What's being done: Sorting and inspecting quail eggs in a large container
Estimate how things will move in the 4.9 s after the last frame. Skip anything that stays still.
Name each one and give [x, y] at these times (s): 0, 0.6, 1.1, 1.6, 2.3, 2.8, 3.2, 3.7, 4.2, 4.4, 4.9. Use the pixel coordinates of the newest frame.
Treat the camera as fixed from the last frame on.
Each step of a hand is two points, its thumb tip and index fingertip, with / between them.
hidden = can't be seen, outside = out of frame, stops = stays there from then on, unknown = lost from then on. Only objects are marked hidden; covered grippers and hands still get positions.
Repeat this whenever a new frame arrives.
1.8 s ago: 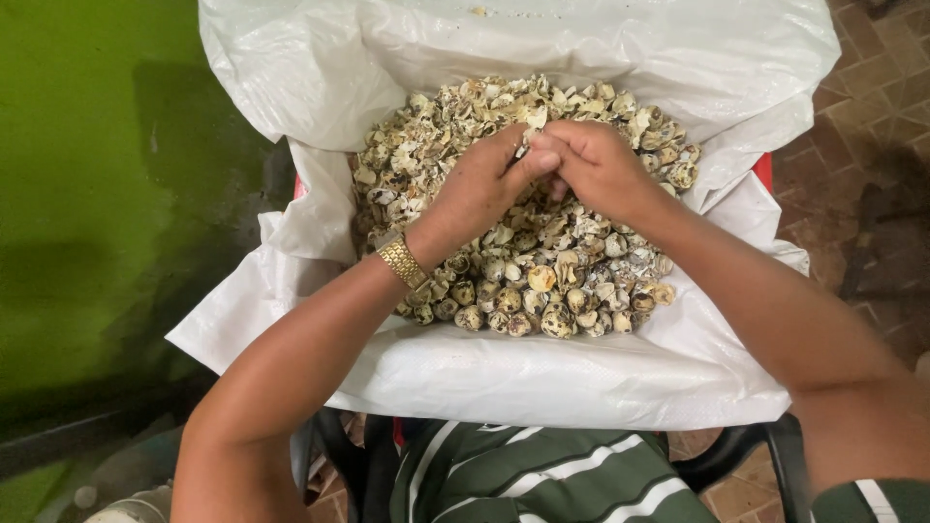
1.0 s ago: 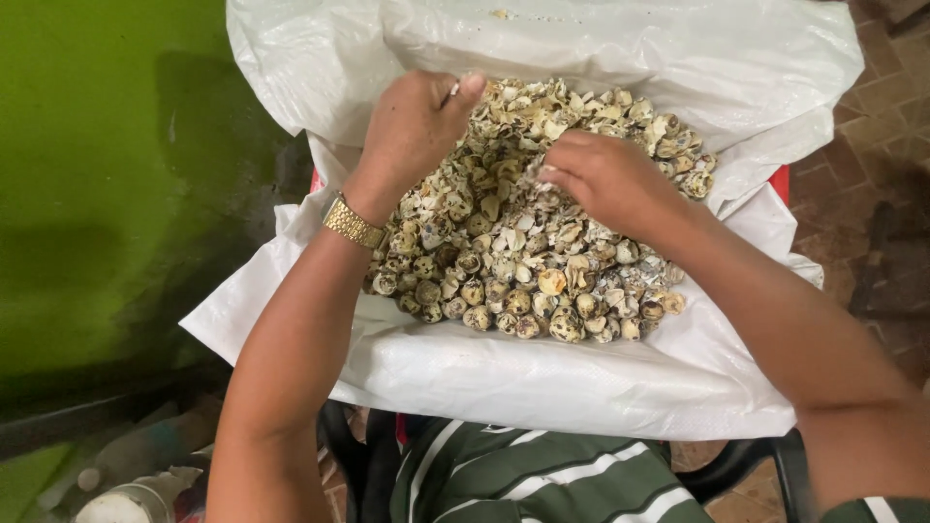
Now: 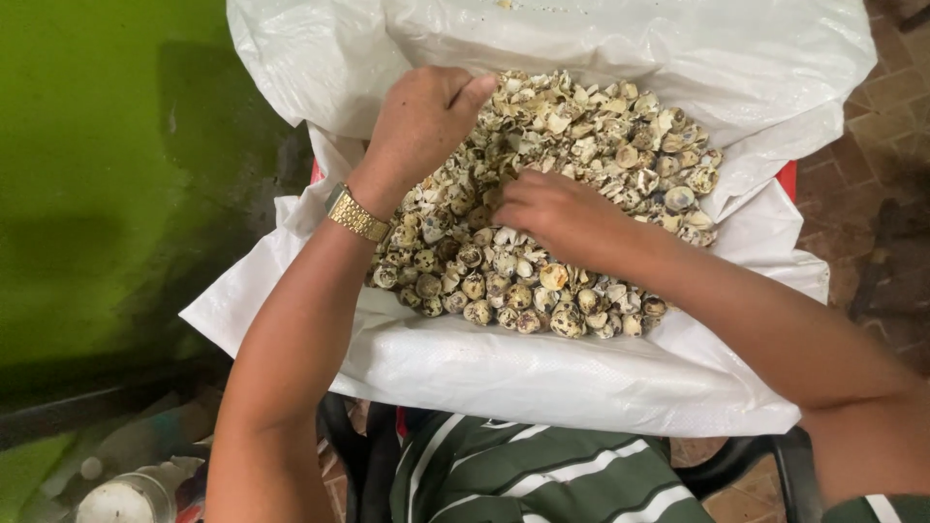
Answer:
broken speckled quail eggshell: hidden hidden [533, 171] [539, 175] [534, 141] [541, 149] [553, 138] [546, 140] [557, 161] [557, 159] [542, 160]
left hand: [492, 81]/[457, 127] [480, 102]/[463, 134] [524, 197]/[516, 180] [528, 205]/[527, 195] [524, 139]/[515, 159] [529, 147]/[526, 163] [547, 140]/[559, 161] [535, 126]/[538, 160] [547, 125]/[553, 176] [544, 120]/[554, 168] [539, 125]/[545, 161]
right hand: [514, 222]/[497, 222] [540, 220]/[539, 204] [544, 181]/[541, 175] [561, 195]/[555, 178] [544, 164]/[542, 143] [530, 168]/[535, 145] [557, 134]/[566, 140] [546, 144]/[550, 144] [562, 130]/[572, 165] [565, 130]/[568, 162] [546, 151]/[535, 134]

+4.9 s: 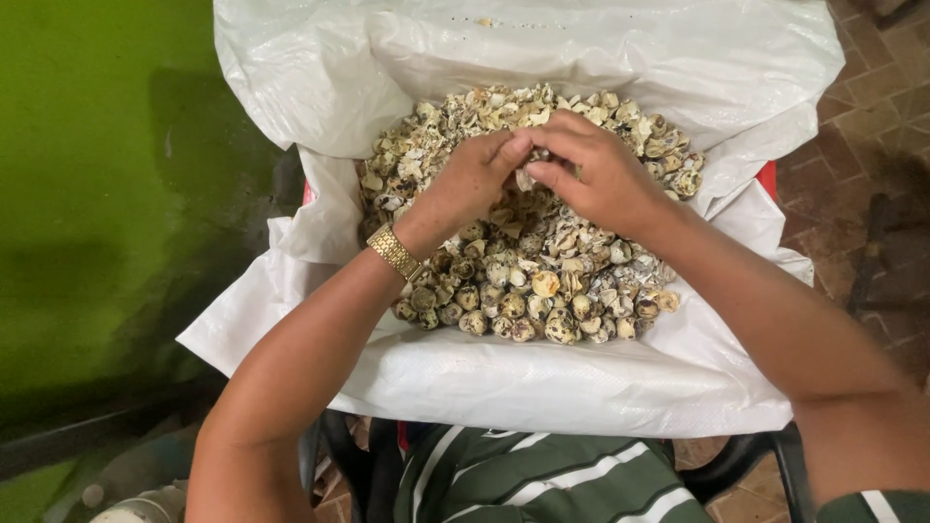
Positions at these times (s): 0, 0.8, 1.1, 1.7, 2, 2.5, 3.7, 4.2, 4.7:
broken speckled quail eggshell: hidden hidden [528, 153] [538, 147] [537, 156] [514, 135] hidden hidden hidden
left hand: [523, 137]/[531, 171] [504, 121]/[494, 167] [515, 144]/[520, 161] [526, 144]/[525, 146] [515, 126]/[512, 144] [513, 144]/[529, 130] [429, 96]/[432, 111] [448, 139]/[440, 129] [464, 140]/[467, 131]
right hand: [531, 162]/[519, 146] [526, 206]/[531, 197] [538, 170]/[540, 171] [546, 167]/[529, 172] [556, 157]/[543, 158] [563, 137]/[546, 134] [464, 132]/[465, 127] [512, 170]/[512, 185] [532, 154]/[513, 145]

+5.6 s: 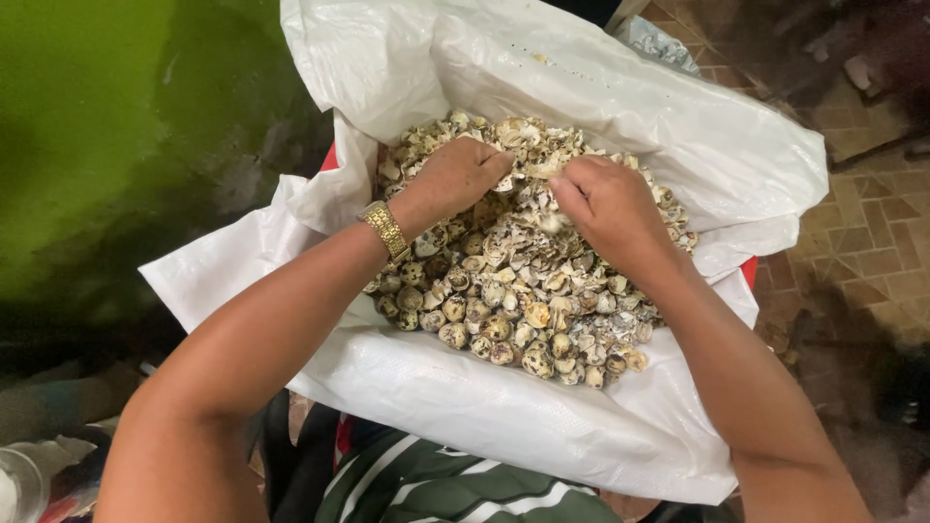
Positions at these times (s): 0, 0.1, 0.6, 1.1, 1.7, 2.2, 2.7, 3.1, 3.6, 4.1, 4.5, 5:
pale quail eggshell fragment: [538, 170] [538, 170] [555, 189] hidden hidden hidden hidden hidden hidden hidden hidden hidden
speckled quail eggshell fragment: hidden hidden hidden hidden [553, 183] [573, 165] [573, 174] [563, 182] hidden hidden hidden hidden
left hand: [508, 159]/[486, 194] [512, 164]/[485, 197] [511, 172]/[504, 195] [501, 195]/[493, 183] [486, 262]/[491, 211] [498, 175]/[477, 193] [476, 151]/[481, 167] [487, 144]/[465, 173] [485, 146]/[476, 162] [431, 125]/[430, 152] [422, 191]/[415, 192] [486, 177]/[475, 187]
right hand: [557, 182]/[567, 206] [557, 181]/[566, 210] [566, 196]/[563, 204] [538, 264]/[507, 218] [541, 183]/[555, 194] [565, 180]/[566, 172] [583, 187]/[556, 155] [565, 185]/[551, 161] [565, 193]/[580, 215] [521, 253]/[531, 271] [525, 210]/[527, 210] [524, 206]/[511, 156]

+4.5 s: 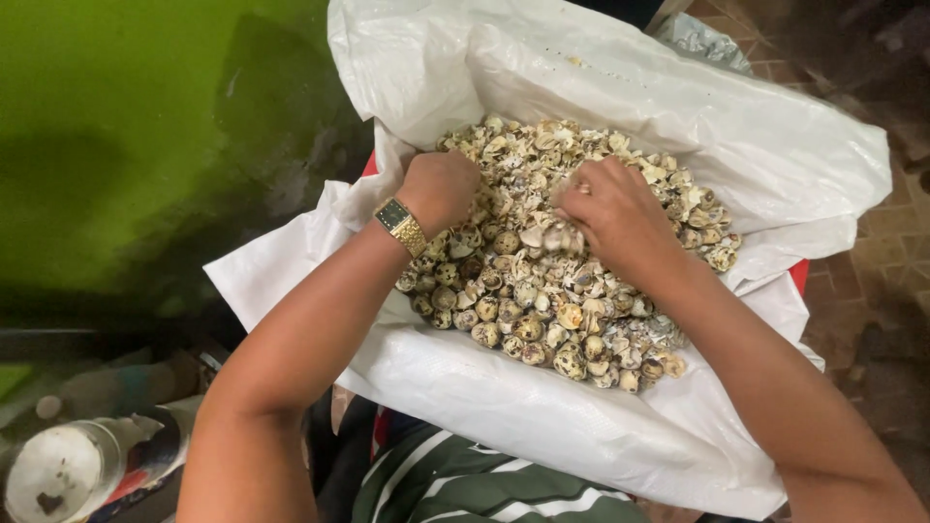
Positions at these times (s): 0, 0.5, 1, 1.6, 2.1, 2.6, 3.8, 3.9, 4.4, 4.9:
broken speckled quail eggshell: hidden [523, 162] [556, 187] [558, 177] [563, 174] [552, 172] hidden hidden hidden hidden
broken speckled quail eggshell: hidden hidden hidden hidden hidden hidden hidden [574, 188] [583, 172] [572, 176]
left hand: [458, 194]/[451, 195] [520, 179]/[509, 189] [554, 184]/[559, 205] [553, 167]/[557, 204] [551, 148]/[544, 190] [541, 159]/[536, 196] [498, 191]/[495, 182] [515, 174]/[518, 162] [580, 194]/[569, 171] [570, 183]/[565, 175]
right hand: [558, 211]/[560, 211] [556, 207]/[544, 158] [563, 188]/[558, 189] [565, 180]/[562, 184] [555, 179]/[550, 169] [560, 178]/[554, 184] [532, 226]/[513, 212] [557, 193]/[547, 170] [587, 165]/[562, 189] [571, 179]/[561, 196]

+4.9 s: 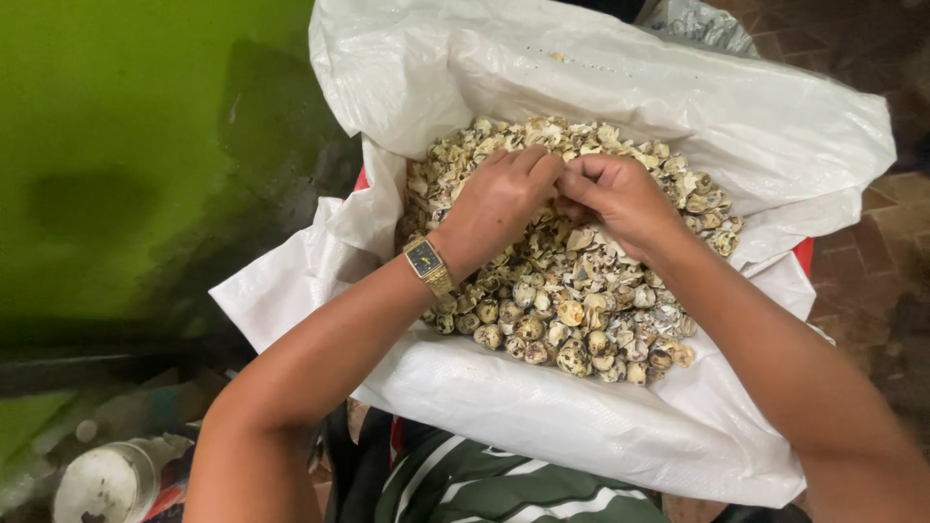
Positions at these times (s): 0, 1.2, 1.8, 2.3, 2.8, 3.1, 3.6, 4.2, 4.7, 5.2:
broken speckled quail eggshell: hidden hidden [538, 186] [540, 175] [538, 172] [541, 171] [544, 171] [546, 169] [546, 165] hidden
left hand: [559, 184]/[554, 177] [505, 190]/[506, 180] [533, 190]/[530, 199] [535, 185]/[530, 181] [542, 168]/[523, 194] [531, 158]/[526, 189] [538, 163]/[532, 189] [553, 185]/[545, 169] [543, 191]/[540, 185] [456, 140]/[482, 115]
right hand: [558, 180]/[551, 197] [542, 195]/[539, 179] [539, 197]/[538, 194] [547, 179]/[544, 179] [539, 184]/[539, 183] [547, 181]/[546, 175] [546, 182]/[548, 182] [559, 172]/[559, 175] [571, 172]/[565, 169] [543, 190]/[530, 188]

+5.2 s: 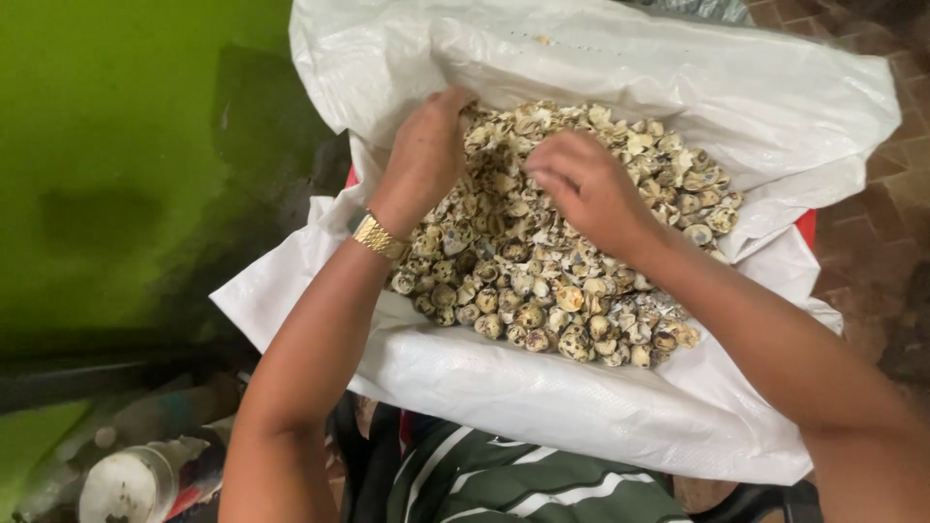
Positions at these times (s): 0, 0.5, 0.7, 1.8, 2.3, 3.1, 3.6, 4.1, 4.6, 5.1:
dark speckled quail eggshell: hidden hidden hidden [532, 150] [528, 150] [534, 140] [533, 139] [532, 136] [545, 135] [554, 139]
left hand: [447, 128]/[472, 102] [440, 124]/[470, 68] [458, 114]/[469, 95] [542, 155]/[529, 150] [519, 149]/[517, 157] [536, 150]/[533, 146] [533, 142]/[541, 136] [532, 142]/[529, 155] [550, 151]/[535, 168] [528, 128]/[529, 175]
right hand: [535, 174]/[523, 172] [469, 238]/[460, 226] [464, 230]/[480, 237] [534, 171]/[540, 170] [549, 158]/[542, 152] [543, 153]/[544, 144] [533, 156]/[527, 129] [548, 145]/[540, 135] [541, 139]/[547, 148] [543, 146]/[536, 140]

